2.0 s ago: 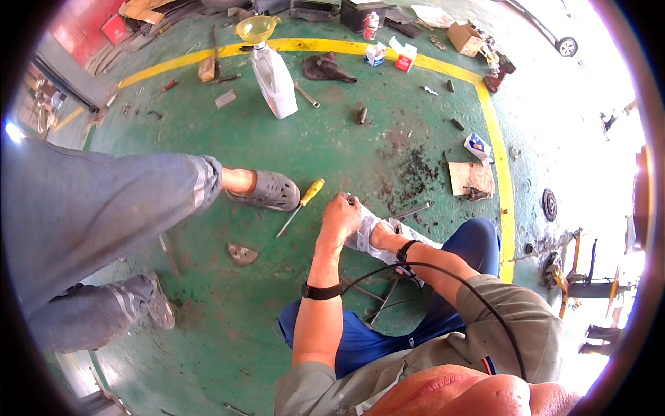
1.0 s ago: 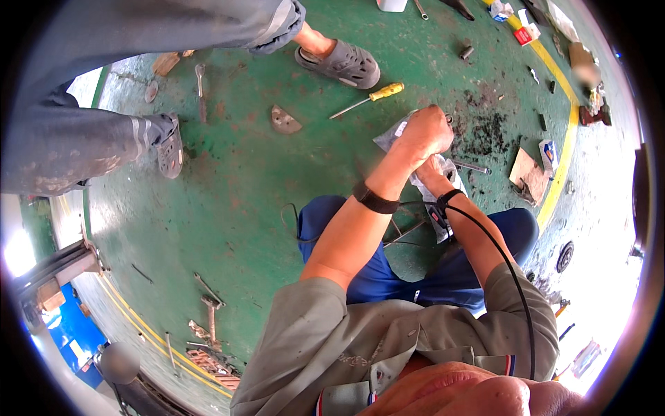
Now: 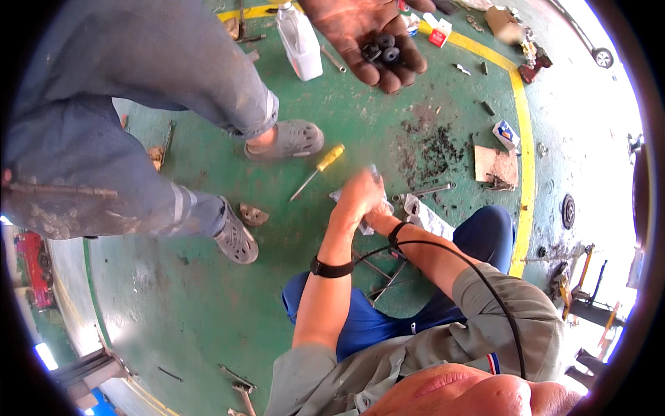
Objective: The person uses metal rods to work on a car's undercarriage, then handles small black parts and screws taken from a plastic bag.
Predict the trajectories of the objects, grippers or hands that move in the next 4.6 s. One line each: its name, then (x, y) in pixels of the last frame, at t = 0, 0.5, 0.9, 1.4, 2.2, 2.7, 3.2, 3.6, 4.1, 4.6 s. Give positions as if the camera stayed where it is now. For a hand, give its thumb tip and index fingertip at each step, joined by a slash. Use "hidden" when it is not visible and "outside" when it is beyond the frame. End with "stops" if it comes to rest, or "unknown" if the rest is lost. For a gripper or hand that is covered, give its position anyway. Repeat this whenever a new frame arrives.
metal offset ring wrench: (374, 175) (362, 164) (352, 183) (344, 176) (341, 177) (366, 173) (376, 177) (376, 171) (355, 184) (351, 186)
clear plastic parts bag: (405, 212) (393, 225) (385, 216) (392, 212) (392, 212) (392, 212) (392, 212) (392, 212) (392, 212) (385, 213)
handful of small black bushings and screws: hidden hidden hidden (397, 185) (392, 167) (392, 171) (396, 168) (393, 174) (394, 179) hidden
left hand: (382, 178)/(371, 183) (375, 162)/(376, 173) (349, 149)/(362, 151) (332, 146)/(345, 141) (345, 140)/(351, 141) (384, 164)/(375, 155) (379, 168)/(382, 157) (375, 165)/(381, 157) (359, 141)/(364, 151) (341, 142)/(352, 149)
right hand: (363, 213)/(362, 204) (359, 203)/(355, 192) (377, 205)/(370, 200) (393, 174)/(390, 183) (397, 150)/(362, 146) (396, 147)/(379, 144) (402, 146)/(388, 145) (391, 151)/(391, 157) (387, 160)/(374, 163) (391, 207)/(394, 209)

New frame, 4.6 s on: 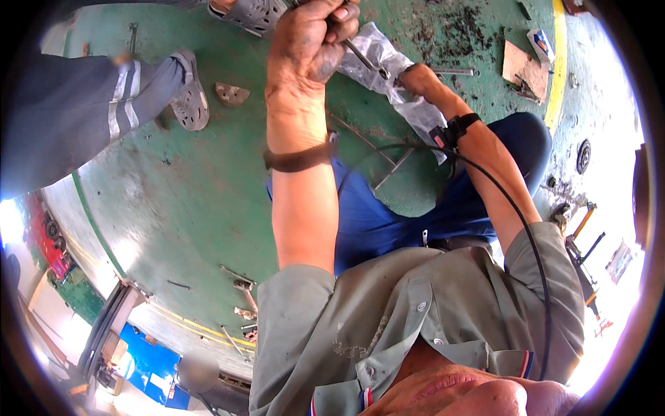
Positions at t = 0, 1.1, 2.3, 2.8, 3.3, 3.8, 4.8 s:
metal offset ring wrench: (348, 44) (349, 47) (285, 59) (263, 75) (275, 47) (312, 47) (349, 48)
left hand: outside (370, 14)/(388, 9) (260, 24)/(268, 12) (238, 53)/(238, 36) (256, 28)/(258, 14) (303, 9)/(312, 1) (364, 23)/(381, 16)
right hand: (400, 79)/(403, 82) (406, 10)/(378, 11) (364, 2)/outside (344, 10)/(350, 13) (359, 102)/(361, 98) (367, 107)/(378, 116) (395, 78)/(397, 75)

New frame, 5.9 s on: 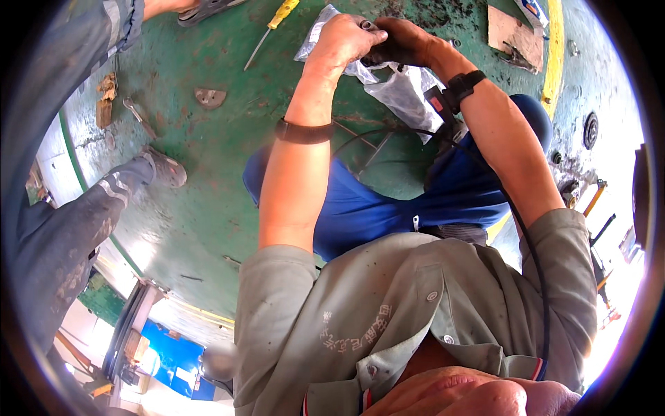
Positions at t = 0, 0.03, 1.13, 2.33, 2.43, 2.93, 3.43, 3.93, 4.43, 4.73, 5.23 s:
metal offset ring wrench: (367, 27) (369, 27) (259, 40) hidden hidden outside hidden hidden hidden hidden hidden
handful of small black bushings and screws: (387, 46) (387, 46) outside outside outside hidden hidden hidden hidden hidden hidden
left hand: (384, 36)/(371, 36) (386, 36)/(372, 36) outside/(295, 6) unknown
right hand: (368, 25)/(366, 36) (368, 25)/(367, 35) outside outside outside unknown

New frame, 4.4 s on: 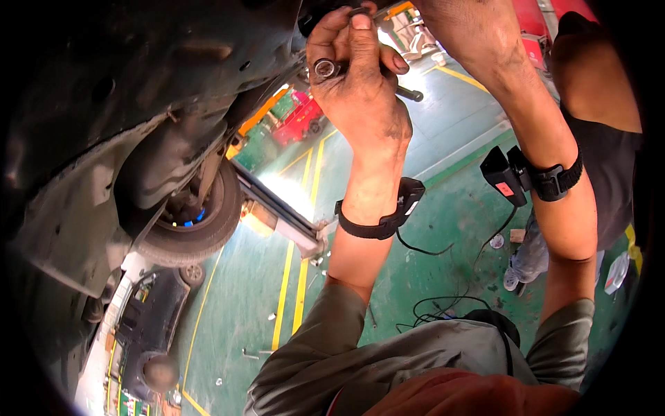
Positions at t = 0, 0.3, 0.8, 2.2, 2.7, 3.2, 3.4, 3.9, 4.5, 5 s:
metal offset ring wrench: (366, 80) (384, 57) (377, 68) (366, 37) (363, 30) (374, 25) (375, 27) (361, 26) (366, 30) (357, 45)
handful of small black bushings and screws: hidden hidden hidden hidden (478, 66) (516, 156) (518, 102) hidden hidden hidden
small black washer: (359, 11) outside (346, 0) hidden hidden hidden hidden hidden hidden hidden
left hand: (359, 22)/(350, 14) outside (338, 9)/(343, 1) outside outside outside outside outside outside outside
right hand: outside outside outside outside (461, 21)/(458, 52) (510, 140)/(503, 144) (496, 72)/(488, 91) (435, 4)/(422, 9) outside outside

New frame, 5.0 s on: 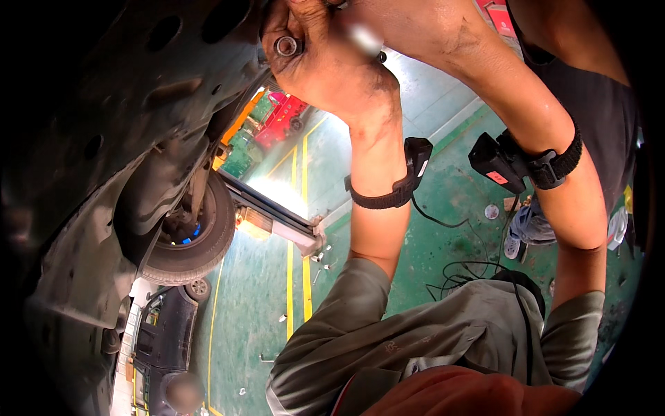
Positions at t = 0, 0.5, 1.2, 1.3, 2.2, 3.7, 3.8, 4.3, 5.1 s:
metal offset ring wrench: (322, 50) (309, 48) (312, 50) (313, 47) (313, 42) (301, 49) (304, 50) (312, 44) hidden
left hand: outside outside outside/(305, 4) outside/(302, 2) outside outside/(309, 0) outside/(308, 11) outside/(292, 4) outside

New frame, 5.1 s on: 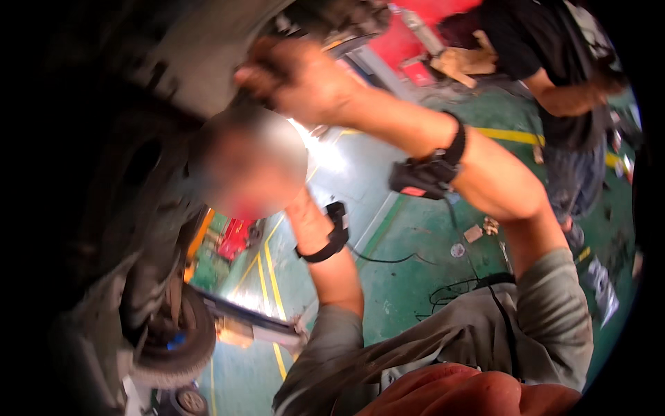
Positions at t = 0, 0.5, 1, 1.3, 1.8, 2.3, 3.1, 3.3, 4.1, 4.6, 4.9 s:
metal offset ring wrench: hidden hidden (238, 167) (243, 160) (247, 149) (246, 146) (249, 150) (249, 152) (250, 141) hidden hidden
left hand: (225, 125)/(233, 122) (223, 139)/(232, 130) (230, 130)/(232, 132) (239, 121)/(241, 118) (237, 108)/(254, 105) (229, 117)/(254, 112) (233, 111)/(257, 115) (232, 115)/(254, 117) (227, 109)/(242, 99) (222, 116)/(243, 100) (226, 118)/(238, 95)
right hand: (237, 76)/(249, 75) (236, 93)/(256, 90) (230, 90)/(235, 86) (246, 79)/(258, 83) (257, 71)/(265, 77) (247, 81)/(249, 98) (254, 107)/(257, 113) (248, 101)/(257, 109) (257, 95)/(257, 89) (254, 114)/(248, 105) (255, 117)/(253, 97)

